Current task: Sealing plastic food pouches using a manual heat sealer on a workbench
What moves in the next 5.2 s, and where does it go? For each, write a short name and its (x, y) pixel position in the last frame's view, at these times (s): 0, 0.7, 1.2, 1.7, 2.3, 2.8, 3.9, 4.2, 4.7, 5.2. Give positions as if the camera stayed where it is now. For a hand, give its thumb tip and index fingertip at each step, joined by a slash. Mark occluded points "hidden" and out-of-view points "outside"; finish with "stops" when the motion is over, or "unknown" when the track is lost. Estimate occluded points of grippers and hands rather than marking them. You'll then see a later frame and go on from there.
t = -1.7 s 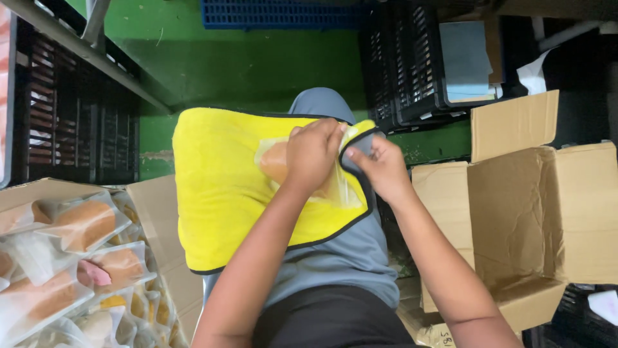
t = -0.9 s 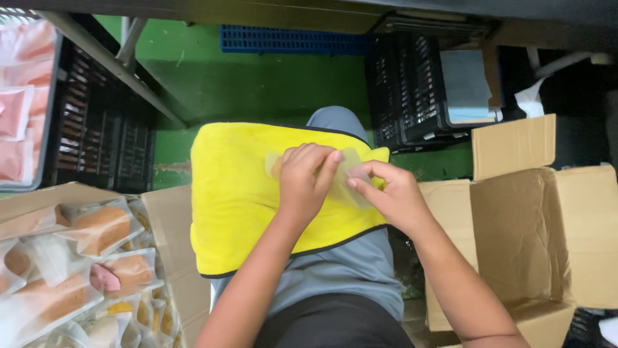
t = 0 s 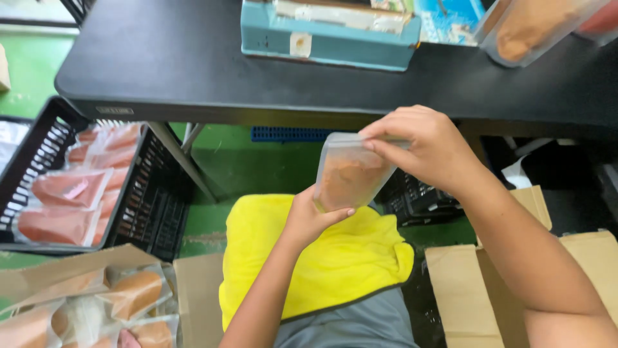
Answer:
clear pouch of orange powder: (352, 174) (340, 108) (343, 82) (339, 70) (334, 74) (333, 72) (340, 69) stops
teal heat sealer with lever arm: (328, 29) (328, 29) outside outside (330, 7) (330, 8) (325, 8) stops
left hand: (353, 213)/(339, 191) (350, 120)/(337, 125) (357, 98)/(341, 104) (351, 76)/(331, 86) (347, 75)/(327, 85) (346, 76)/(327, 87) (350, 76)/(331, 89) (350, 77)/(330, 89) (352, 77)/(332, 89) (347, 71)/(328, 84)
right hand: (366, 139)/(363, 139) (383, 24)/outside outside (408, 17)/outside (393, 55)/outside (394, 57)/outside (405, 45)/outside (408, 41)/outside (409, 38)/outside (410, 15)/outside

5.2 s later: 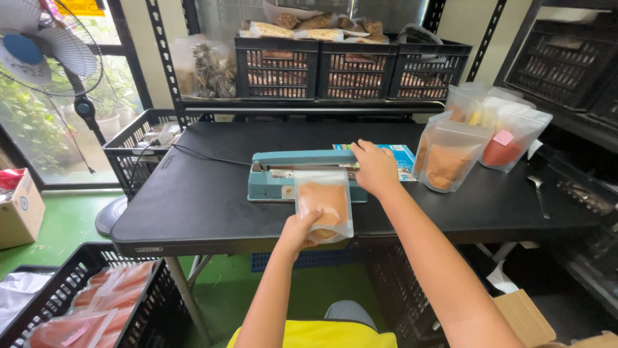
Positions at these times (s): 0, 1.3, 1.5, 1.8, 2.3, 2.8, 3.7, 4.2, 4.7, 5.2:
clear pouch of orange powder: (323, 204) (435, 170) (431, 176) (436, 173) (444, 175) (444, 175) hidden hidden hidden hidden
left hand: (323, 208)/(312, 217) (430, 198)/(415, 174) (430, 206)/(420, 184) (412, 203)/(404, 184) (334, 198)/(333, 187) (222, 246)/(219, 232) outside outside outside outside
right hand: (362, 169)/(352, 144) (459, 136)/(457, 133) (459, 141)/(457, 137) (459, 141)/(465, 119) (368, 164)/(360, 156) (248, 217)/(239, 212) outside outside outside outside

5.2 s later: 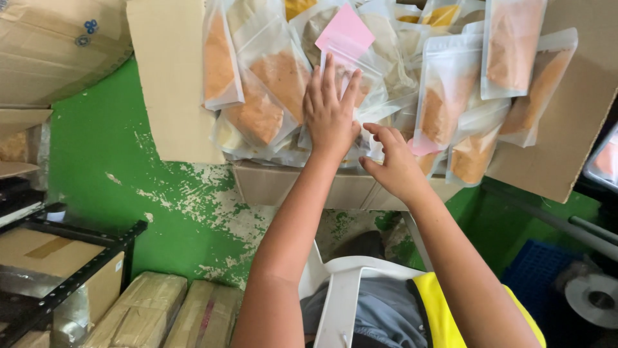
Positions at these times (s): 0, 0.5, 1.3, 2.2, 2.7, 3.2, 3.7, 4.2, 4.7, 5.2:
clear pouch of orange powder: (353, 89) (357, 93) (475, 134) outside outside outside outside outside outside outside
yellow towel with grey backing: (459, 314) (459, 314) (459, 314) (459, 314) (459, 314) (459, 314) (398, 297) (401, 287) (396, 283) (398, 280)
left hand: (350, 120)/(358, 70) (350, 113)/(364, 66) (478, 124)/(464, 55) outside outside outside outside outside outside outside
right hand: (364, 162)/(364, 126) (367, 156)/(392, 116) (428, 175)/(442, 161) outside/(542, 329) outside outside outside outside outside outside

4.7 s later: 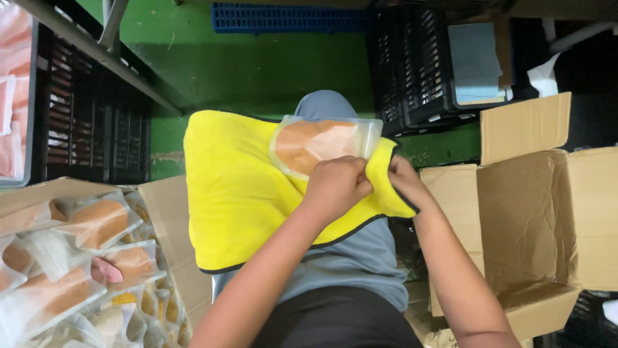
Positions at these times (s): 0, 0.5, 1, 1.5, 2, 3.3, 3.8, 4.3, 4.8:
clear pouch of orange powder: (323, 144) (324, 148) (319, 151) (322, 162) (319, 159) (318, 159) (319, 155) (319, 152) (320, 159)
left hand: (367, 182)/(357, 183) (360, 193)/(352, 191) (368, 186)/(359, 188) (367, 132)/(361, 135) (363, 128)/(357, 138) (358, 122)/(349, 137) (355, 116)/(345, 133) (353, 112)/(345, 130) (358, 124)/(349, 138)
right hand: (374, 168)/(370, 166) (367, 174)/(362, 177) (384, 145)/(378, 149) (374, 144)/(371, 141) (366, 143)/(371, 133) (359, 142)/(362, 144) (351, 153)/(357, 134) (341, 164)/(335, 146) (345, 177)/(333, 163)

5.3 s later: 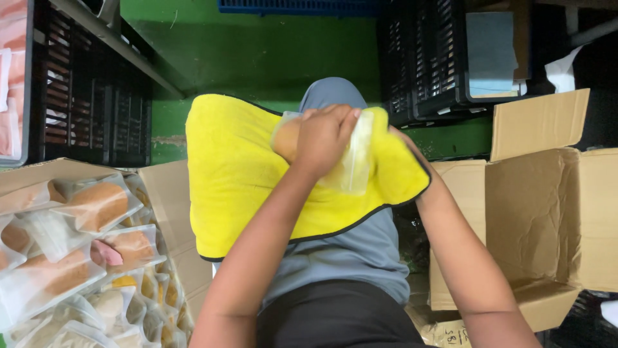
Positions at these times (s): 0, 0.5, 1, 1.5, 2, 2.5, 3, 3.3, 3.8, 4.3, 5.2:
clear pouch of orange powder: (323, 147) (301, 143) (308, 140) (317, 125) (331, 139) (327, 134) (359, 52) outside outside outside outside
yellow towel with grey backing: (278, 177) (264, 176) (263, 177) (281, 175) (274, 208) stops
left hand: (359, 111)/(347, 129) (352, 114)/(342, 127) (352, 105)/(344, 119) (299, 86)/(306, 103) (359, 130)/(359, 125) (332, 166)/(323, 100) (348, 122)/(332, 90) (371, 73)/(351, 52) outside outside outside
right hand: (362, 155)/(359, 140) (370, 116)/(357, 117) (364, 133)/(362, 119) (423, 140)/(421, 132) (413, 147)/(425, 115) (366, 120)/(359, 117) outside outside unknown

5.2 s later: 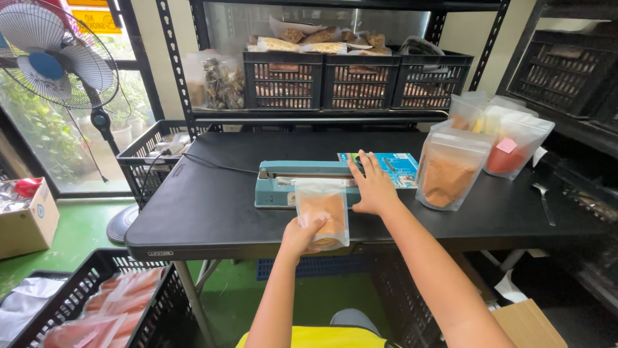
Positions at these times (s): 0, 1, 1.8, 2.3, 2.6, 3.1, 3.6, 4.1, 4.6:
clear pouch of orange powder: (322, 217) (323, 216) (324, 216) (324, 216) (324, 215) (325, 213) (357, 208) (417, 190) (432, 181)
left hand: (328, 215)/(309, 217) (327, 221)/(306, 221) (329, 221)/(310, 221) (329, 221)/(311, 221) (328, 221)/(311, 221) (328, 217)/(312, 218) (355, 217)/(342, 213) (425, 213)/(395, 197) (436, 227)/(428, 211)
right hand: (355, 208)/(350, 163) (350, 214)/(352, 166) (349, 211)/(353, 166) (346, 209)/(353, 166) (347, 208)/(353, 165) (366, 176)/(351, 144) (377, 144)/(391, 122) (430, 153)/(427, 153) (448, 152)/(446, 153)

